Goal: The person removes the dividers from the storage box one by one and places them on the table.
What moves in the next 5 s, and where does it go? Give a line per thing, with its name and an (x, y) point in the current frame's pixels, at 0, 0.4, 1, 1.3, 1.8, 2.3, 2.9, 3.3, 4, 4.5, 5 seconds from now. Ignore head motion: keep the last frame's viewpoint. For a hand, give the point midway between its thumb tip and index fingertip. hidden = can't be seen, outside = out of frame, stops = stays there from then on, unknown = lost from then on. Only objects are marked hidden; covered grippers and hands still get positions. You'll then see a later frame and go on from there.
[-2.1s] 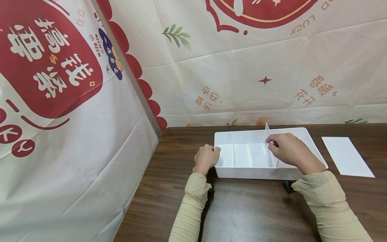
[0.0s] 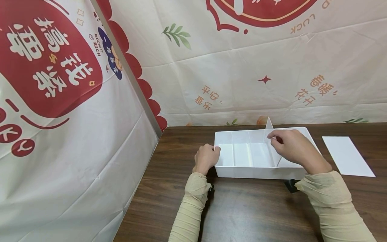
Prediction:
white plastic divider: (274, 142) (275, 141) (280, 139) (282, 136) (284, 134) (286, 134) (294, 134) (307, 134) (341, 139) (364, 144) (383, 151)
right hand: (276, 140) (278, 139) (284, 136) (288, 133) (290, 132) (293, 132) (302, 132) (317, 132) (354, 134) (377, 138) outside

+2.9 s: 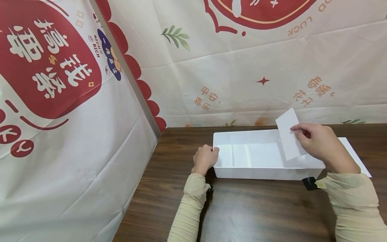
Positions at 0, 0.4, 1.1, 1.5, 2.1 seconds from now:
white plastic divider: (291, 134) (304, 135) (338, 139) (361, 144) (380, 151)
right hand: (299, 133) (314, 133) (350, 135) (373, 139) outside

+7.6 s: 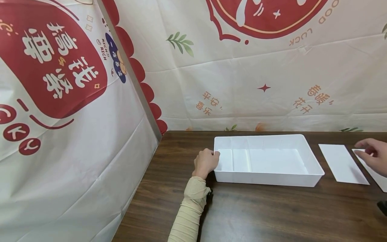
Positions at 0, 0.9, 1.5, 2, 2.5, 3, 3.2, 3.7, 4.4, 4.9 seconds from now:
right hand: (361, 148) (293, 146) (265, 150) (253, 151) (248, 154) (249, 156) (250, 156) (252, 157) stops

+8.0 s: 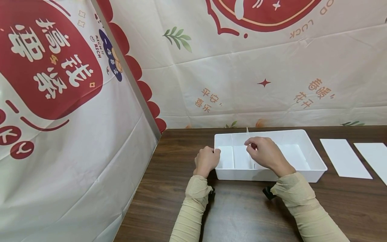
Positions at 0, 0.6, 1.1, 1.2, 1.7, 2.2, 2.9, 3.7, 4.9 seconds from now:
white plastic divider: (250, 148) (251, 146) (251, 146) (251, 146) (252, 145) (253, 144) (254, 142) (259, 139) (307, 149)
right hand: (254, 146) (254, 144) (255, 143) (255, 143) (256, 142) (258, 140) (262, 137) (270, 133) (320, 143)

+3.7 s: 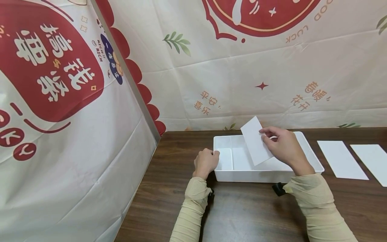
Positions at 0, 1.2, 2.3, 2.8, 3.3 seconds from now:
white plastic divider: (257, 141) (303, 150) (350, 167) (369, 185) (374, 199)
right hand: (268, 134) (316, 144) (367, 161) (383, 177) outside

